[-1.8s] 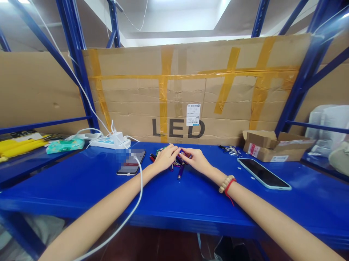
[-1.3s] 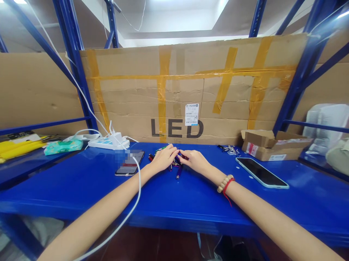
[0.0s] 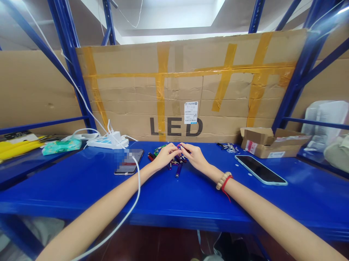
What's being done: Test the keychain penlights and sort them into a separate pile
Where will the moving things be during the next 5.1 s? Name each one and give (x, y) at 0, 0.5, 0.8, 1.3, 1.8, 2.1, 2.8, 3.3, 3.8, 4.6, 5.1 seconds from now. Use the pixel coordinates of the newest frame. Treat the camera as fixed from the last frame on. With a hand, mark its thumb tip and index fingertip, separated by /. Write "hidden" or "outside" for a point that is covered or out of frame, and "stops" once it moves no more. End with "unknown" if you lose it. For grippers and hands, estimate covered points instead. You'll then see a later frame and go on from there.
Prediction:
purple keychain penlight: (178, 149) (179, 153) (173, 149) (173, 152) (175, 161) (177, 156) (140, 125) (146, 134) (142, 132) (158, 141) (151, 142)
small metal penlight end cap: hidden (183, 142) (196, 148) hidden hidden hidden hidden (202, 153) stops
left hand: (180, 149)/(179, 156) (183, 153)/(182, 158) (179, 148)/(180, 149) (179, 153)/(178, 155) (185, 168)/(175, 168) (186, 161)/(183, 160) (140, 124)/(141, 123) (148, 131)/(150, 129) (146, 130)/(146, 128) (162, 140)/(164, 139) (154, 141)/(156, 140)
right hand: (181, 148)/(176, 147) (183, 144)/(179, 143) (193, 147)/(194, 144) (177, 149)/(175, 152) (194, 148)/(193, 149) (202, 148)/(203, 145) (195, 148)/(195, 151) (162, 160)/(162, 160) (163, 162)/(161, 160) (161, 161)/(162, 159) (164, 161)/(163, 157)

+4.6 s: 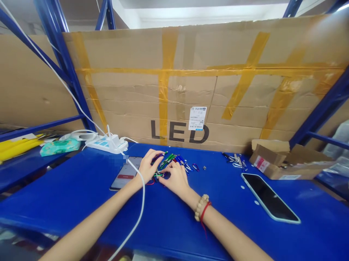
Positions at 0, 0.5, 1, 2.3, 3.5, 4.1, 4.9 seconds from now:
purple keychain penlight: (156, 157) (149, 156) (156, 177) (176, 194) (169, 195) (170, 191) (169, 190)
left hand: (161, 157)/(164, 155) (152, 156)/(154, 154) (158, 178)/(161, 176) (182, 196)/(177, 196) (173, 194)/(171, 199) (173, 190)/(171, 196) (170, 188)/(171, 194)
right hand: (159, 177)/(160, 174) (163, 177)/(162, 172) (172, 177)/(171, 168) (172, 166)/(169, 165) (186, 178)/(186, 179) (173, 178)/(174, 183) (171, 186)/(170, 186)

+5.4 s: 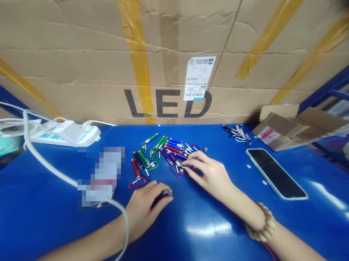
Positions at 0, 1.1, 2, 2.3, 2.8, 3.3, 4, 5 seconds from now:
purple keychain penlight: (164, 194) (165, 194) (166, 193) (165, 191) (158, 188) (162, 191) (161, 188) (162, 188)
left hand: (169, 193)/(169, 196) (169, 193)/(169, 197) (169, 193)/(169, 199) (168, 191)/(167, 198) (162, 185)/(164, 193) (166, 192)/(167, 198) (166, 190)/(166, 197) (166, 189)/(164, 197)
right hand: (187, 168)/(182, 166) (176, 197)/(172, 193) (179, 195)/(175, 195) (175, 197)/(171, 193) (190, 164)/(186, 161) (151, 168)/(154, 165) (157, 162)/(158, 162) (162, 184)/(167, 185)

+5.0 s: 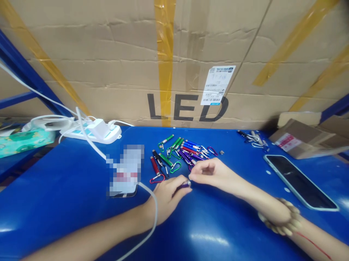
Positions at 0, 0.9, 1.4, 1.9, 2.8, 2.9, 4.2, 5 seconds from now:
purple keychain penlight: (184, 184) (185, 185) (180, 180) (183, 185) (180, 175) (179, 175) (174, 174) (175, 176)
left hand: (188, 186)/(186, 193) (188, 186)/(189, 193) (186, 180)/(186, 186) (189, 186)/(188, 191) (186, 177)/(186, 183) (186, 177)/(186, 181) (184, 180)/(181, 171) (184, 182)/(183, 175)
right hand: (188, 178)/(191, 181) (197, 187)/(192, 184) (198, 183)/(196, 178) (199, 179)/(194, 179) (192, 198)/(190, 197) (192, 198)/(190, 197) (202, 174)/(202, 174) (212, 165)/(213, 167)

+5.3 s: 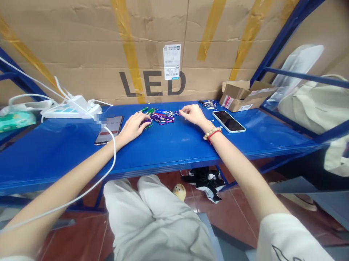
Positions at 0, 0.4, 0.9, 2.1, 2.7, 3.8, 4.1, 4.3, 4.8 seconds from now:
purple keychain penlight: (146, 120) (145, 119) (144, 119) (146, 120) (150, 122) (136, 122) (141, 119) (125, 109) (105, 109)
left hand: (150, 122)/(151, 121) (149, 120)/(149, 118) (149, 119)/(147, 119) (151, 122)/(149, 121) (155, 125)/(151, 121) (141, 122)/(136, 126) (145, 119)/(140, 125) (133, 109)/(126, 115) (111, 107)/(103, 116)
right hand: (179, 111)/(181, 116) (180, 111)/(181, 116) (180, 112)/(183, 117) (180, 113)/(182, 118) (172, 120)/(175, 124) (180, 113)/(183, 118) (180, 111)/(182, 116) (179, 111)/(182, 116) (180, 115)/(181, 117)

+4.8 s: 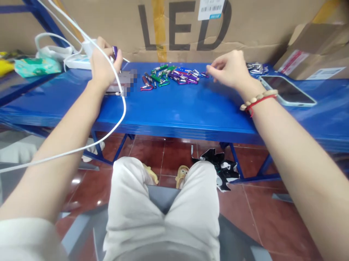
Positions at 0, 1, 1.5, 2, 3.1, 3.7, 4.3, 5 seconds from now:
purple keychain penlight: (115, 53) (149, 63) (122, 47) (138, 3) (172, 62) (172, 68) (169, 63) (172, 66)
left hand: (122, 52)/(112, 61) (154, 64)/(153, 70) (128, 42)/(130, 51) outside/(147, 17) (177, 56)/(180, 66) (176, 68)/(173, 76) (174, 62)/(175, 71) (178, 64)/(172, 75)
right hand: (207, 69)/(208, 76) (223, 55)/(223, 73) (243, 41)/(236, 57) (196, 63)/(191, 65) (186, 75)/(185, 76) (185, 74)/(185, 71) (174, 51)/(171, 57) (208, 64)/(208, 64)

